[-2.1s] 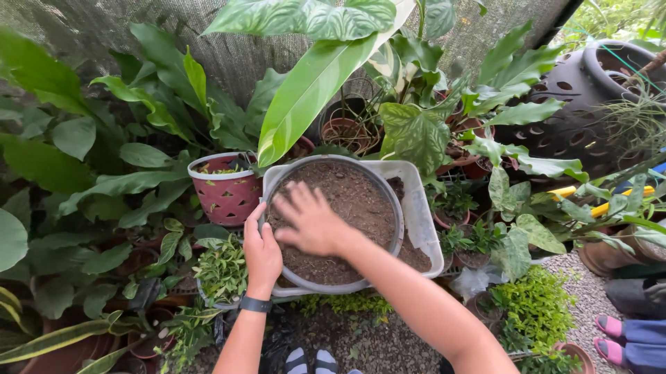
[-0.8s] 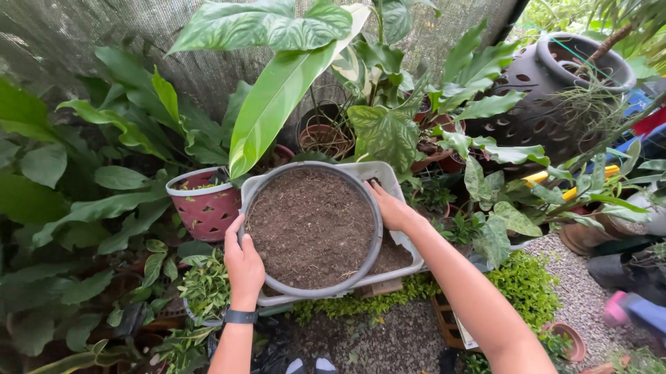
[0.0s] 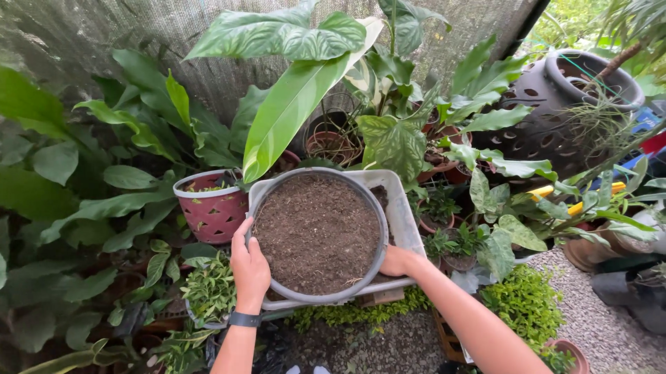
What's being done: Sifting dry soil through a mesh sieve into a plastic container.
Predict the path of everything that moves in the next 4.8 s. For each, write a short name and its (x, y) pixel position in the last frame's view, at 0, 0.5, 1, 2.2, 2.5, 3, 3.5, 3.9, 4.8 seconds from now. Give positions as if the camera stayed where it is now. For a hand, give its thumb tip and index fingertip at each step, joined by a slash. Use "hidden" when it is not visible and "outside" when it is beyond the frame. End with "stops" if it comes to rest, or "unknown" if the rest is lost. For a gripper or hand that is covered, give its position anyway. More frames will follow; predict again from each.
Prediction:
handful of brown soil: hidden hidden hidden (393, 253) (398, 239) (340, 206) hidden hidden hidden
right hand: (364, 262)/(356, 256) (361, 271)/(357, 260) (365, 286)/(356, 272) (386, 229)/(380, 232) (404, 216)/(400, 217) (342, 192)/(340, 188) (294, 267)/(284, 239) (326, 237)/(334, 208) (317, 212)/(326, 188)

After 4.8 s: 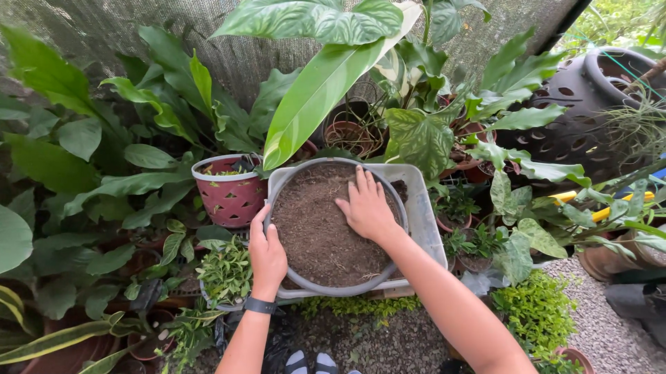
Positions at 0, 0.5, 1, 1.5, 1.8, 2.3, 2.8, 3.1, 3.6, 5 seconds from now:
right hand: (336, 203)/(347, 179) (322, 182)/(321, 178) (449, 253)/(445, 247) (416, 217)/(407, 203) (390, 198)/(388, 187) (375, 206)/(367, 200) (378, 264)/(371, 256) (378, 270)/(368, 258) (388, 240)/(382, 236) (295, 221)/(296, 197)

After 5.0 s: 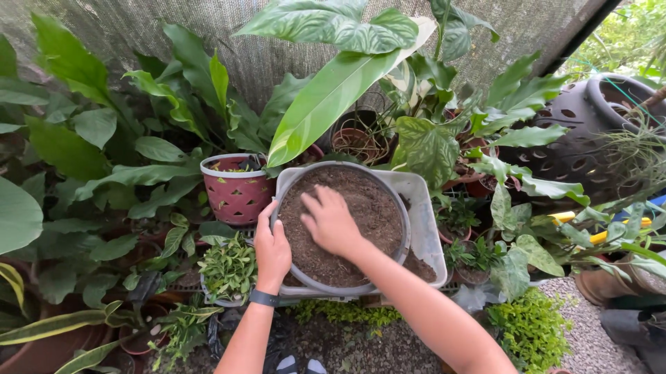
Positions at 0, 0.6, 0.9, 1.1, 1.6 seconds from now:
left hand: (276, 220)/(274, 201) (275, 220)/(274, 202) (275, 220)/(273, 202) (275, 220)/(273, 201) (287, 224)/(290, 207)
right hand: (304, 218)/(306, 195) (313, 215)/(314, 187) (328, 229)/(319, 211) (331, 227)/(320, 214) (342, 218)/(337, 201)

